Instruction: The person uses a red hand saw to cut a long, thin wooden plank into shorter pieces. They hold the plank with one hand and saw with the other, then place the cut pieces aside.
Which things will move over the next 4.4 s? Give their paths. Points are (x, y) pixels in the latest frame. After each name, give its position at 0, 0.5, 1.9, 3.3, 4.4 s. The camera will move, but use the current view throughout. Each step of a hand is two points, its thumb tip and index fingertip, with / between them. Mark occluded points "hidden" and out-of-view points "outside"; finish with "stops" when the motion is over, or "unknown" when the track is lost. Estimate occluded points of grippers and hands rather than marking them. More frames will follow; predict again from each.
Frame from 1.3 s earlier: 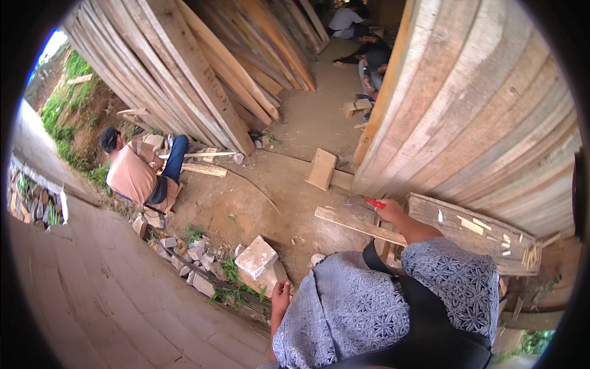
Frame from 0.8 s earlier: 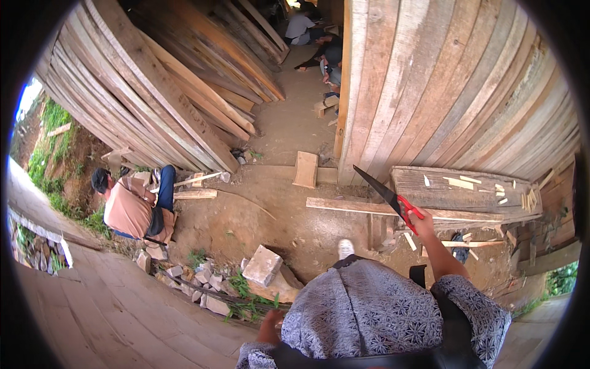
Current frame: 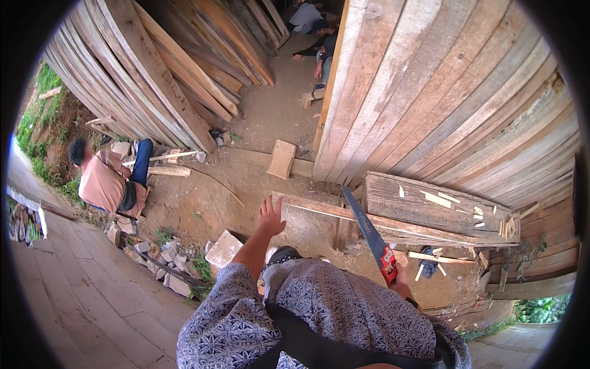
red-handled hand saw: (372, 238) (371, 240) (388, 265) (385, 324) (423, 258)
long thin wooden plank: (392, 224) (385, 223) (394, 224) (443, 230) (435, 230)
left hand: (286, 222)/(280, 197) (287, 210)/(291, 196) (291, 213)/(288, 211) (383, 230)/(384, 223) (248, 185)/(250, 182)
right hand: (399, 260)/(393, 262) (378, 276)/(377, 278) (367, 297)/(363, 297) (388, 331)/(379, 333) (407, 276)/(396, 278)

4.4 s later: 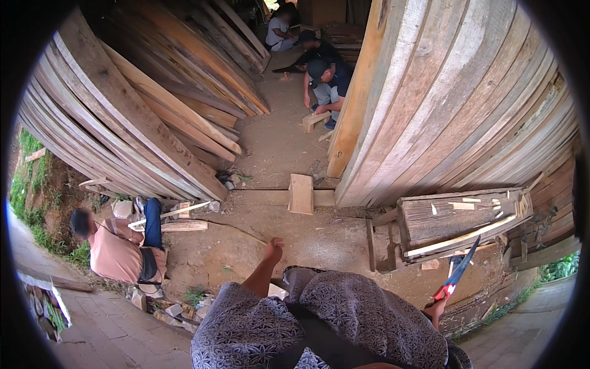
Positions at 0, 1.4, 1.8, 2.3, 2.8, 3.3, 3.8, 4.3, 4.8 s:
red-handled hand saw: (458, 272) (442, 231) (445, 227) (439, 227) (435, 224) (430, 222) (445, 221) stops
left hand: (277, 246)/(278, 242) (260, 311)/(264, 307) (257, 296)/(258, 289) (241, 280)/(329, 301) (404, 221)/(420, 258) (388, 247)/(385, 247) (403, 262)/(396, 266) (376, 343)/(372, 343) (357, 330)/(356, 333)
right hand: (446, 293)/(437, 297) (435, 237)/(430, 238) (444, 236)/(441, 236) (437, 237)/(434, 236) (421, 234)/(419, 233) (408, 230)/(404, 231) (442, 234)/(435, 236) (427, 237)/(432, 227) (428, 240)/(433, 228)

